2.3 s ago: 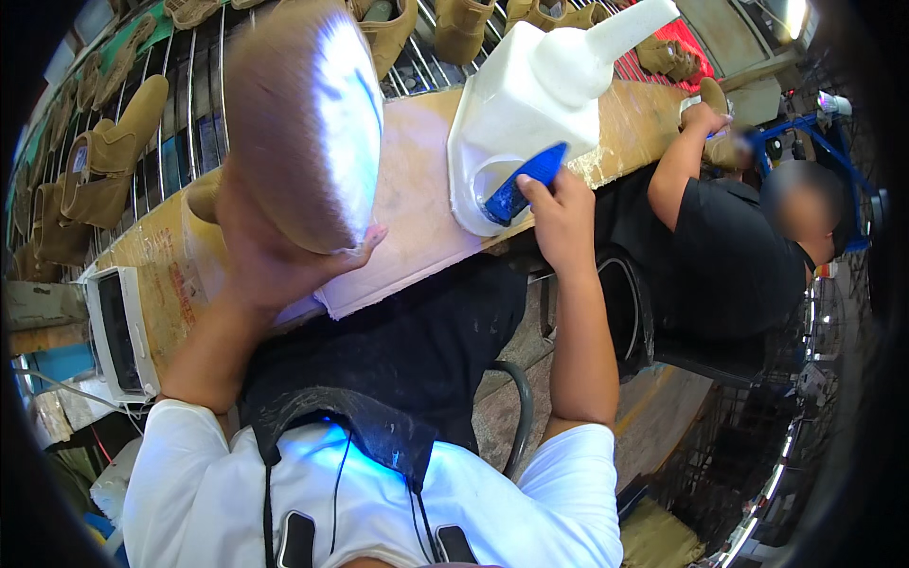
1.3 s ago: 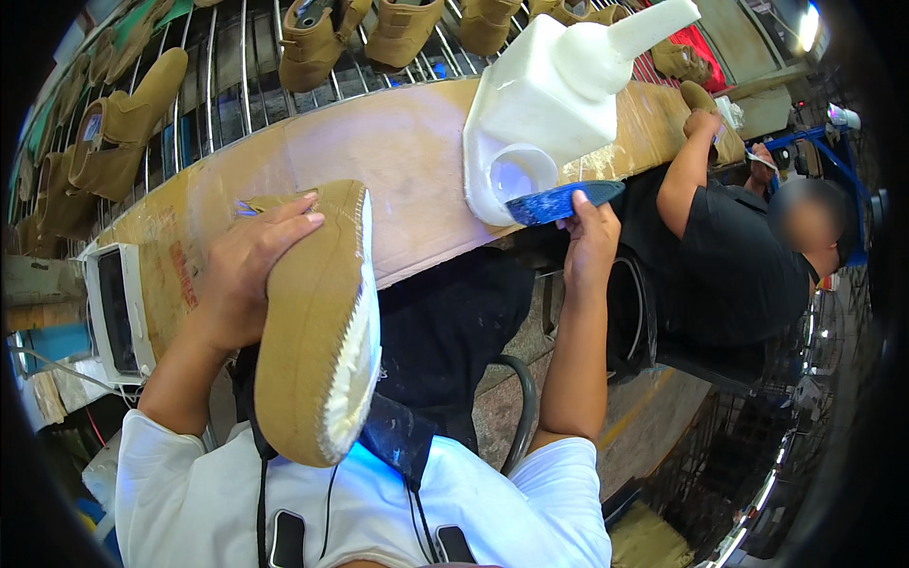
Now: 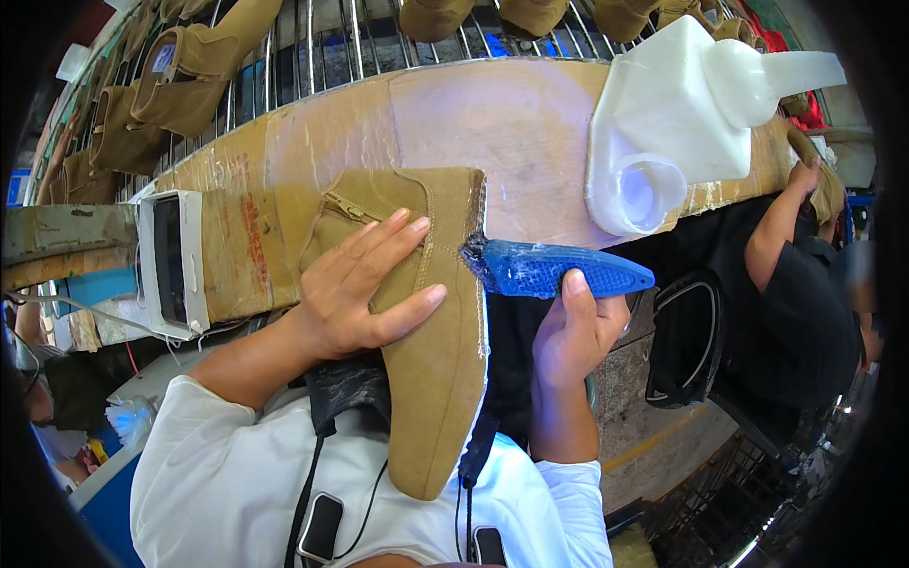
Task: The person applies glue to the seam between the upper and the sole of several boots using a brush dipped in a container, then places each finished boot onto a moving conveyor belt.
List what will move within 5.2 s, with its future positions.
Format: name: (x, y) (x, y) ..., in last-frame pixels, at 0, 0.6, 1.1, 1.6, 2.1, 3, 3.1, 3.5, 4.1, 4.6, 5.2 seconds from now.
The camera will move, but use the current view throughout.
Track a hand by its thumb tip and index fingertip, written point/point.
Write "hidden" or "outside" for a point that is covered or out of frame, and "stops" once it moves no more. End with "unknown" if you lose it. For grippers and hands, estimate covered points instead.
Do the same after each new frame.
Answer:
blue glue brush: (558, 270) (573, 371) (598, 404) (565, 394) (656, 429) (739, 303) (740, 293) (647, 218) (667, 162) (663, 289) (710, 219)
tan suede boot: (419, 305) (418, 311) (426, 316) (451, 308) (485, 308) (550, 151) (535, 138) (424, 177) (468, 272) (462, 254) (481, 270)
left hand: (416, 293)/(441, 287) (415, 289)/(443, 280) (419, 291)/(457, 262) (419, 269)/(465, 216) (438, 264)/(491, 205) (462, 201)/(503, 83) (452, 196)/(489, 79) (396, 248)/(404, 122) (427, 353)/(468, 211) (429, 342)/(461, 186) (437, 368)/(479, 204)
right hand: (580, 273)/(570, 257) (589, 399)/(580, 358) (613, 433)/(610, 382) (563, 420)/(591, 402) (684, 472)/(673, 405) (741, 334)/(745, 297) (742, 321)/(744, 288) (655, 231)/(662, 208) (697, 179)/(683, 166) (678, 326)/(675, 277) (732, 255)/(738, 213)

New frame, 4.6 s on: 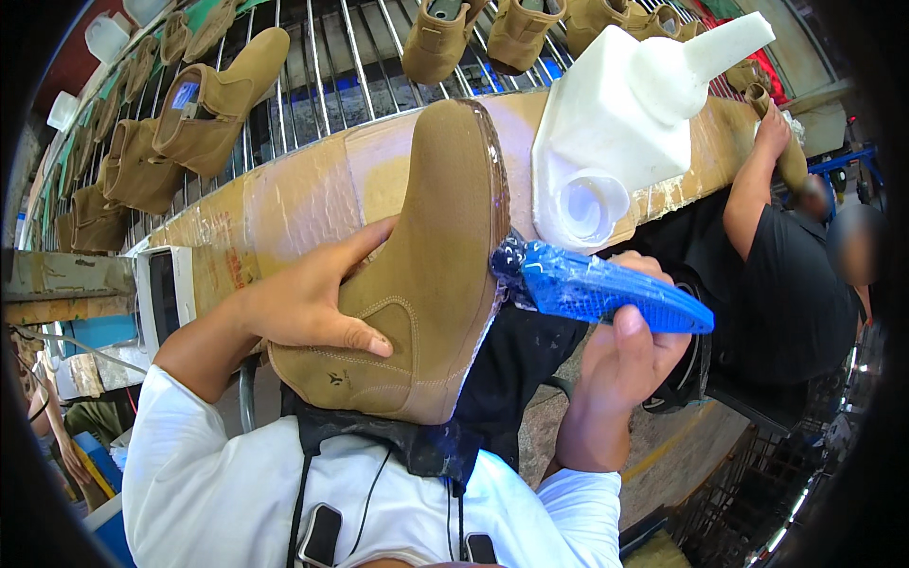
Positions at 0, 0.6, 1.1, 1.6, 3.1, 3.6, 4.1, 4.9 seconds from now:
blue glue brush: (604, 288) (637, 214) (640, 304) (570, 374) (547, 367) (618, 240) (571, 290) (568, 421)
tan suede boot: (419, 284) (436, 294) (425, 294) (411, 292) (384, 300) (381, 302) (372, 295) (348, 306)
left hand: (395, 361)/(417, 226) (404, 383)/(433, 240) (402, 371)/(426, 228) (388, 365)/(415, 223) (371, 328)/(399, 226) (348, 286)/(380, 225) (346, 265)/(374, 220) (308, 228)/(356, 215)
right hand: (623, 319)/(617, 276) (665, 242)/(669, 202) (653, 348)/(651, 296) (574, 410)/(588, 362) (534, 382)/(561, 347) (621, 250)/(627, 232) (592, 304)/(596, 268) (561, 448)/(590, 403)

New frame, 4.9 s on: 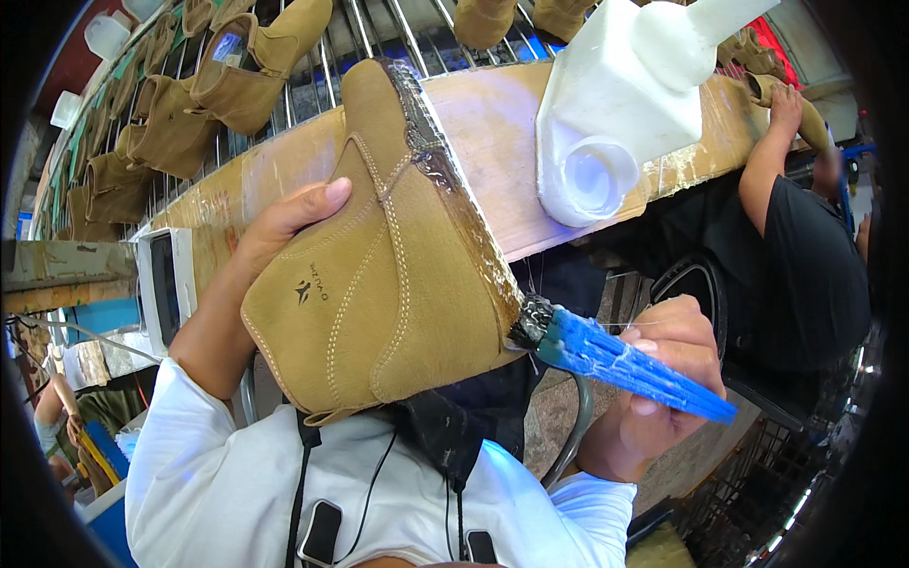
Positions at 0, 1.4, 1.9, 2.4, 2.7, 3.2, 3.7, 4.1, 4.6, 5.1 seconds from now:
blue glue brush: (622, 361) (630, 253) (683, 266) (678, 253) (671, 250) (673, 264) (666, 238) (664, 223) (675, 229) (604, 206)
tan suede boot: (381, 263) (365, 252) (341, 14) (427, 4) stops
tan suede boot: (256, 65) (256, 65) (256, 65) (256, 65) (278, 46) (323, 37) (353, 38) stops
tan suede boot: (173, 128) (173, 128) (173, 128) (173, 128) (173, 128) (173, 128) (148, 111) hidden (304, 171) (341, 169)
left hand: (345, 176)/(390, 171) (326, 198)/(396, 204) outside outside (297, 34)/(266, 32) outside (271, 105)/(249, 44) (223, 115)/(159, 33) (428, 241)/(328, 41) (361, 256)/(365, 157)
right hand: (617, 390)/(642, 341) (668, 280)/(660, 235) (703, 285)/(696, 269) (697, 272)/(689, 250) (694, 271)/(686, 251) (697, 287)/(686, 272) (693, 256)/(670, 235) (694, 249)/(674, 223) (661, 234)/(671, 228) (599, 220)/(604, 200)

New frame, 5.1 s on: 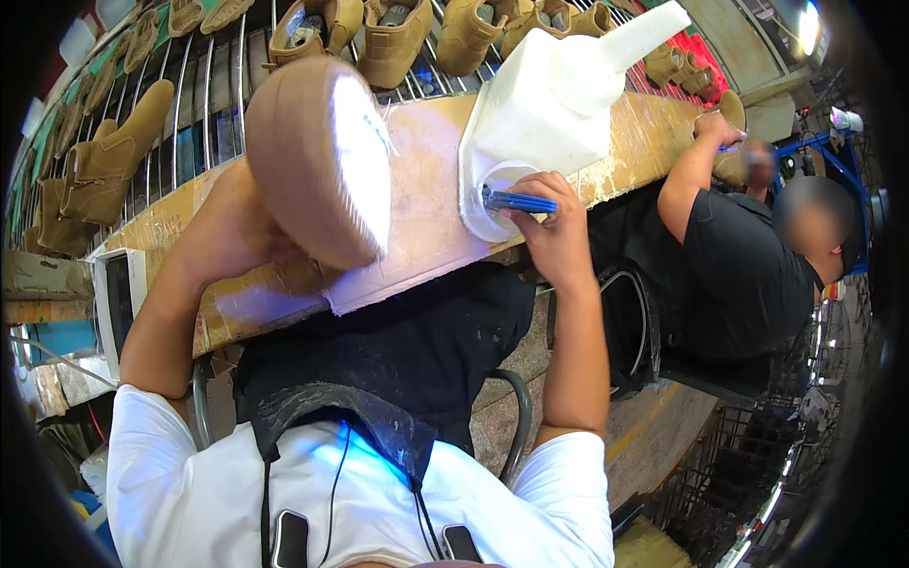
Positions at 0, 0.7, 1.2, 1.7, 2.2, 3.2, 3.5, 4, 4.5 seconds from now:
blue glue brush: (518, 202) (546, 224) (436, 212) (440, 279) (453, 313) (489, 413) (457, 423) (533, 384) (590, 382)
tan suede boot: (320, 168) (324, 336) (332, 333) (336, 335) (338, 335) (351, 333) (359, 329) (380, 325) (424, 294)
left hand: (315, 246)/(320, 161) (320, 310)/(324, 266) (328, 320)/(333, 293) (326, 317)/(335, 298) (327, 316)/(338, 293) (329, 308)/(357, 262) (332, 299)/(351, 246) (340, 292)/(369, 236) (356, 273)/(392, 192)
right hand: (514, 213)/(517, 197) (552, 216)/(549, 218) (439, 206)/(437, 212) (441, 284)/(441, 270) (451, 323)/(453, 306) (477, 432)/(488, 393) (473, 434)/(497, 411) (566, 407)/(543, 364) (593, 435)/(617, 365)

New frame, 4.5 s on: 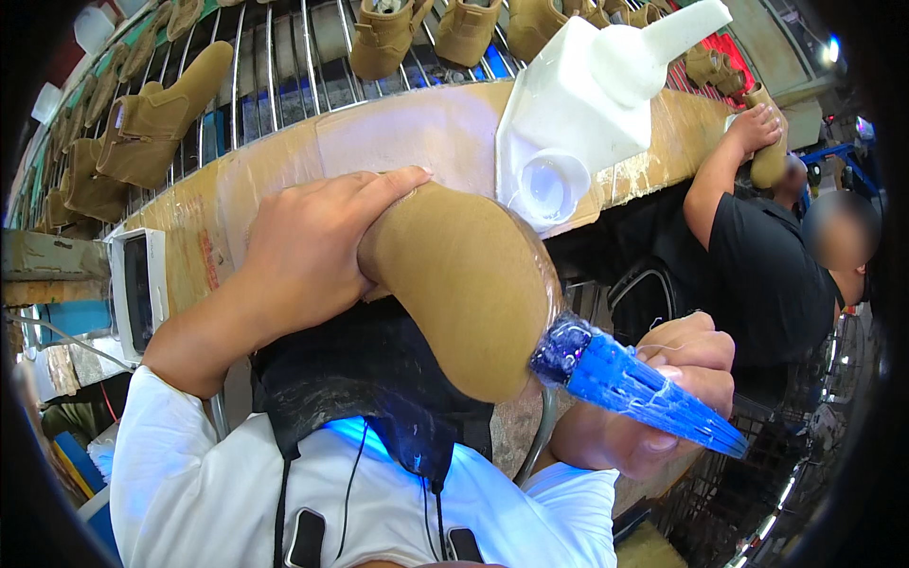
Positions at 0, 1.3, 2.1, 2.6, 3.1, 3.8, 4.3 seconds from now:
blue glue brush: (636, 386) (569, 223) (566, 250) (538, 330) (547, 334) (608, 241) (555, 243)
tan suede boot: (462, 284) (379, 267) (387, 259) (393, 251) (380, 258) (358, 250) (339, 254)
left hand: (387, 260)/(429, 175) (360, 304)/(365, 208) (367, 321)/(380, 200) (374, 283)/(395, 173) (362, 267)/(384, 183) (340, 243)/(350, 174) (318, 207)/(331, 177)
right hand: (637, 444)/(664, 370) (585, 220)/(579, 215) (584, 276)/(578, 239) (535, 357)/(552, 318) (527, 359)/(546, 317) (595, 237)/(608, 227) (563, 245)/(565, 232)

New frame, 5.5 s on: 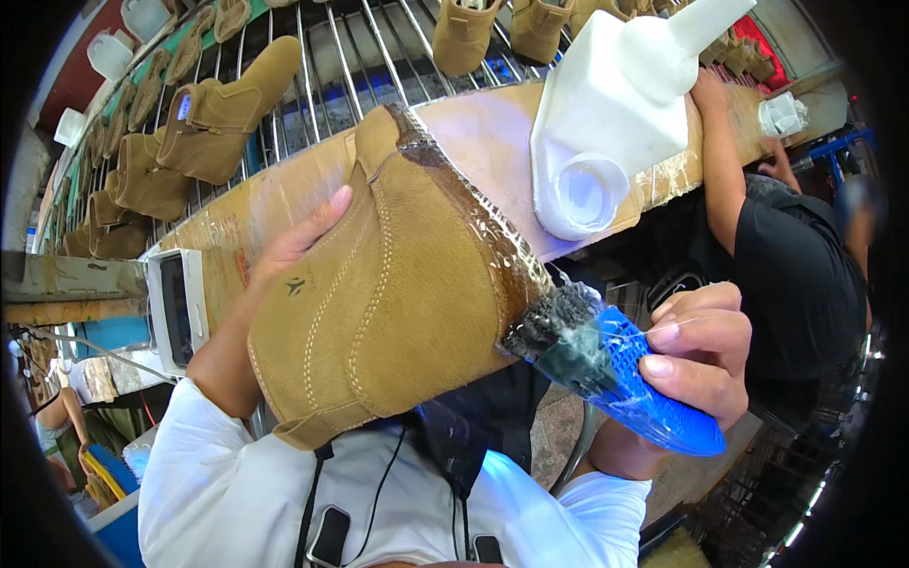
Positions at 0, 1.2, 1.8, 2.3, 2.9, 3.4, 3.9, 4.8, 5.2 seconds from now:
blue glue brush: (618, 369) (509, 304) (518, 264) (661, 292) (646, 266) (629, 272) (648, 285) (591, 186) (587, 187)
tan suede boot: (391, 287) (375, 300) (300, 298) (317, 44) (385, 35) stops
tan suede boot: (223, 116) (223, 116) (223, 116) (223, 116) (223, 116) (225, 107) (277, 75) (291, 69) (291, 69)
tan suede boot: (151, 177) (151, 177) (151, 177) (151, 177) (151, 177) (151, 177) (151, 177) (164, 97) (181, 98)
left hand: (342, 198)/(397, 204) (356, 282)/(429, 264) (327, 330)/(394, 293) (339, 21)/(349, 13) outside (262, 55)/(244, 61) (317, 3)/(293, 34) (186, 104)/(140, 55) (195, 138)/(161, 86)
right hand: (598, 400)/(633, 365) (570, 289)/(540, 299) (536, 266)/(545, 239) (668, 314)/(669, 296) (657, 285)/(656, 269) (637, 295)/(643, 277) (657, 307)/(656, 288) (587, 205)/(603, 203) (577, 198)/(589, 185)

